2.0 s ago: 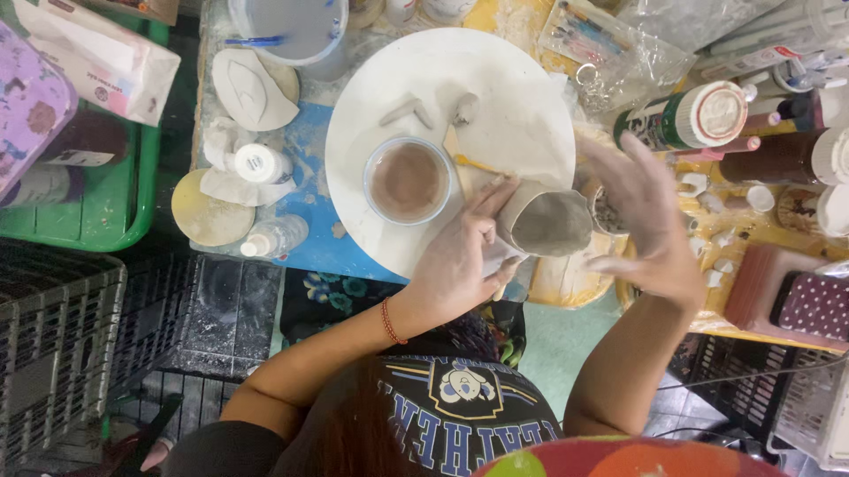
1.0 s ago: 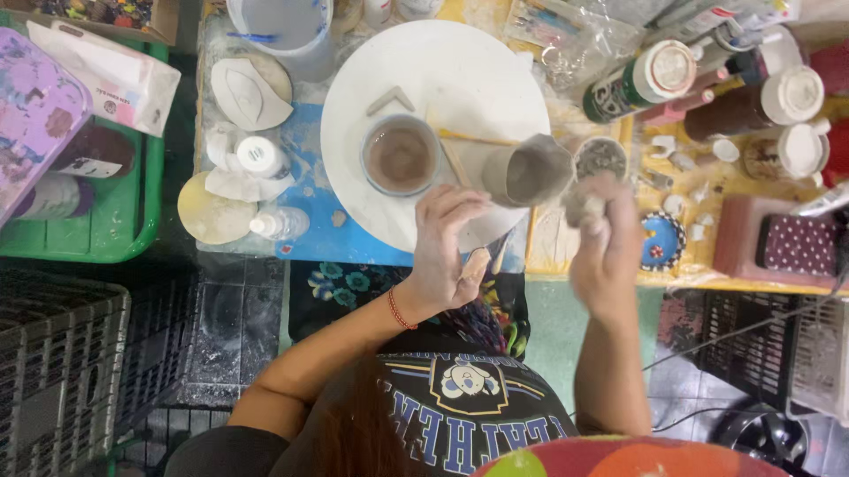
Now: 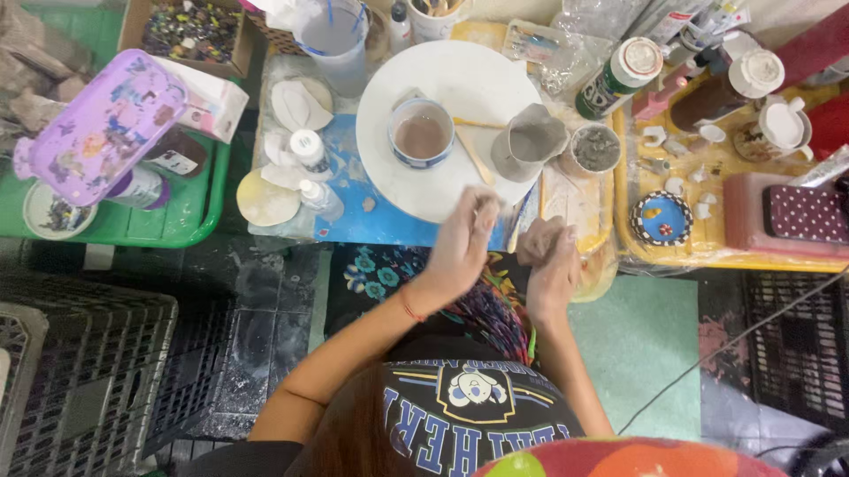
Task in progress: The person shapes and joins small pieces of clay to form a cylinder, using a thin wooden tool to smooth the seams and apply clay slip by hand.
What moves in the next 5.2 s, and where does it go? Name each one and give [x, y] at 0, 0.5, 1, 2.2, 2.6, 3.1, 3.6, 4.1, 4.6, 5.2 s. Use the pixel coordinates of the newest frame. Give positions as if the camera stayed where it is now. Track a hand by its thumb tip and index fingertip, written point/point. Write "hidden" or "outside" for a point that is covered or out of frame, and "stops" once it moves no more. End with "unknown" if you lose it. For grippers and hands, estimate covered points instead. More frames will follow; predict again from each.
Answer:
grey clay lump: [486, 207] [462, 84] [439, 93] stops
small grey clay piece: [531, 246] hidden hidden [401, 248] [424, 252] [430, 257] [436, 270] [441, 275] stops
left hand: [490, 208]/[494, 206] [472, 70]/[447, 45] [364, 191]/[362, 144] [371, 191]/[410, 167] [381, 196]/[427, 180] [393, 198]/[437, 175] [369, 207]/[459, 173] [372, 205]/[451, 180] [397, 206]/[450, 184] [357, 216]/[451, 189]
right hand: [573, 227]/[542, 247] [540, 247]/[517, 256] [435, 130]/[442, 115] [436, 248]/[477, 201] [435, 259]/[432, 234] [438, 268]/[428, 238] [446, 270]/[448, 229] [450, 277]/[449, 246] [447, 282]/[435, 243] [447, 279]/[439, 250]

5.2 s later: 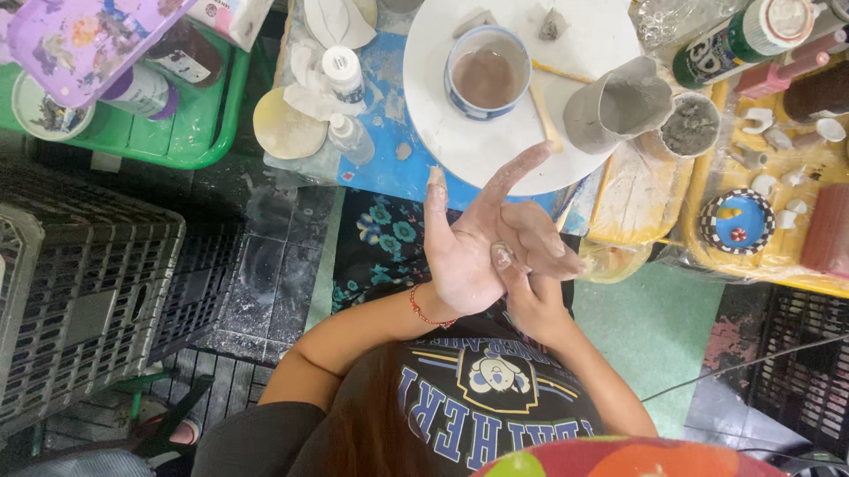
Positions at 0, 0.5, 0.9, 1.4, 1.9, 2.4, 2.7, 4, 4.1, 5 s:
small grey clay piece: [501, 253] [505, 272] [508, 270] [508, 264] [510, 245] [516, 254] [512, 254] [494, 241] [493, 240] [520, 235]
left hand: [420, 168]/[540, 155] [464, 168]/[578, 151] [451, 179]/[572, 162] [482, 167]/[568, 154] [505, 178]/[548, 152] [494, 178]/[575, 171] [484, 175]/[566, 166] [485, 165]/[529, 143] [467, 163]/[526, 146] [462, 175]/[538, 148]
right hand: [500, 254]/[495, 219] [528, 263]/[501, 213] [526, 270]/[497, 210] [517, 259]/[516, 215] [520, 246]/[534, 203] [530, 237]/[519, 210] [515, 255]/[515, 210] [489, 269]/[501, 206] [485, 266]/[500, 210] [517, 243]/[539, 216]

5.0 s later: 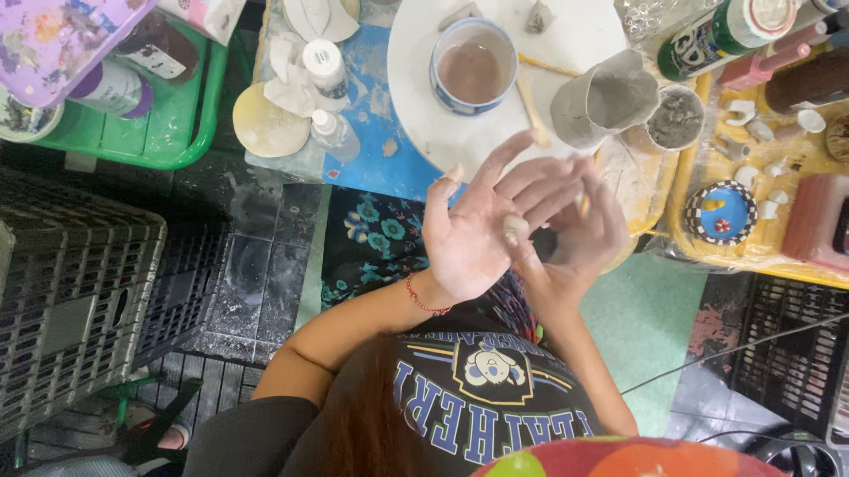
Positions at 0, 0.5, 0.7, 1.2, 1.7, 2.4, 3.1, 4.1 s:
small grey clay piece: [515, 227] [524, 234] [541, 243] [537, 251] [542, 242] [561, 255] [557, 271] [585, 261]
left hand: [455, 167]/[532, 137] [516, 212]/[548, 196] [533, 231]/[535, 229] [533, 239]/[527, 253] [524, 256]/[539, 248] [549, 274]/[562, 253] [557, 293]/[550, 272] [534, 233]/[575, 252]
right hand: [512, 235]/[534, 207] [521, 229]/[534, 225] [539, 236]/[547, 235] [530, 254]/[569, 240] [540, 249]/[550, 247] [617, 257]/[583, 254] [567, 271]/[565, 263] [556, 266]/[589, 242]

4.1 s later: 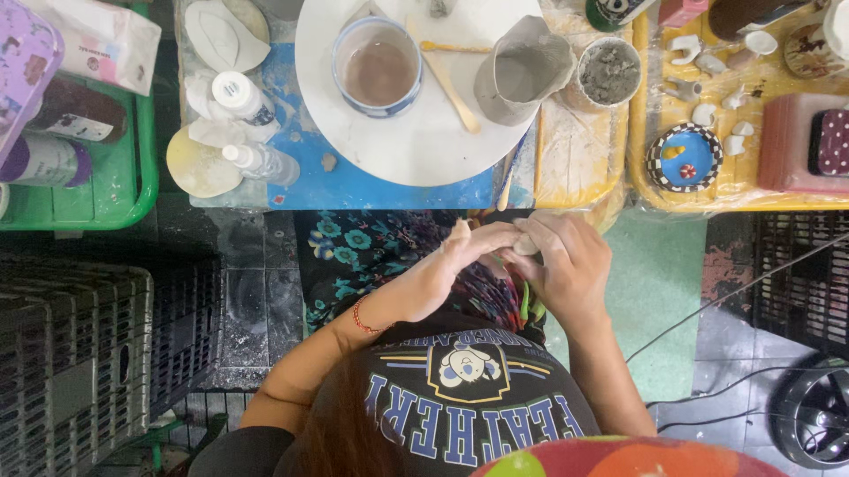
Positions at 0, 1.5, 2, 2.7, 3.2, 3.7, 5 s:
small grey clay piece: [525, 244] [557, 237] [535, 242] [534, 248] [505, 256] hidden hidden
left hand: [461, 227]/[520, 234] [426, 178]/[496, 161] [427, 181]/[502, 166] [428, 181]/[500, 167] [502, 269]/[520, 239] [490, 262]/[496, 242] [477, 146]/[501, 64]
right hand: [500, 253]/[524, 224] [561, 232]/[541, 246] [535, 238]/[512, 227] [533, 249]/[515, 226] [512, 247]/[513, 239] [498, 260]/[499, 243] [542, 232]/[527, 235]

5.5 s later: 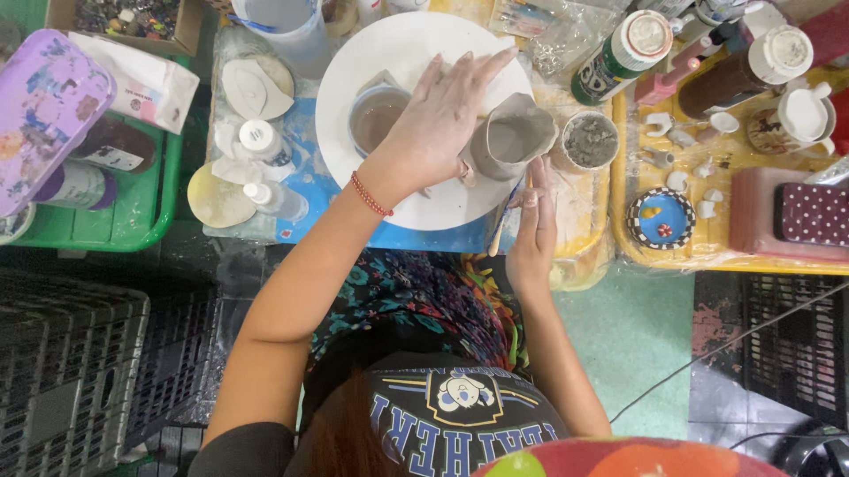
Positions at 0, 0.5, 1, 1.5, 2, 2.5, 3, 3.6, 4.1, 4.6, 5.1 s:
hollow grey clay cylinder: [511, 138] [516, 134] [518, 152] [311, 153] [310, 163] [331, 165] [388, 144] [428, 157] [405, 154] [406, 156] [435, 180]
left hand: [472, 173]/[506, 56] [487, 173]/[494, 104] [501, 201]/[489, 134] [317, 216]/[279, 163] [332, 221]/[273, 175] [352, 227]/[294, 175] [364, 197]/[401, 145] [385, 217]/[450, 169] [368, 207]/[416, 146] [367, 208]/[419, 146] [417, 248]/[407, 166]
right hand: [534, 197]/[536, 163] [547, 183]/[548, 154] [574, 219]/[552, 225] [475, 154]/[475, 138] [399, 139]/[395, 138] [418, 121]/[422, 106] [450, 251]/[455, 243] [429, 283]/[431, 270] [418, 310]/[414, 272] [420, 318]/[422, 283] [518, 342]/[517, 273]

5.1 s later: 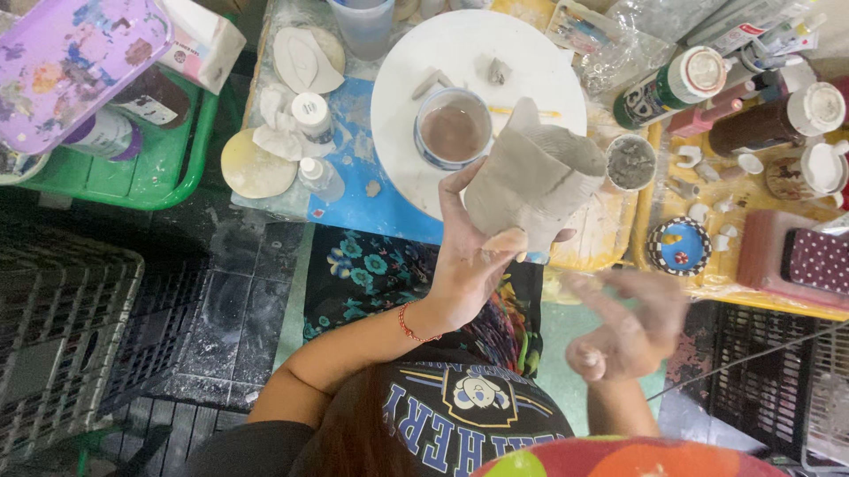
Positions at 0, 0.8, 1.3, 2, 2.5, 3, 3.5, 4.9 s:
hollow grey clay cylinder: [533, 179] [548, 206] [544, 214] [543, 209] [546, 211] [408, 144] [414, 142] [540, 212]
small grey clay piece: [486, 194] [486, 194] [486, 194] [486, 194] [486, 194] [486, 194] hidden [598, 254]
left hand: [507, 243]/[488, 161] [553, 285]/[511, 164] [545, 298]/[503, 168] [550, 292]/[497, 166] [555, 294]/[501, 172] [448, 223]/[361, 130] [417, 208]/[361, 121] [554, 284]/[488, 166]
right hand: [584, 347]/[578, 280] [554, 321]/[573, 257] [599, 306]/[597, 306] [565, 353]/[603, 306] [535, 327]/[577, 304] [541, 213]/[548, 152] [495, 167]/[485, 148] [577, 274]/[603, 247]

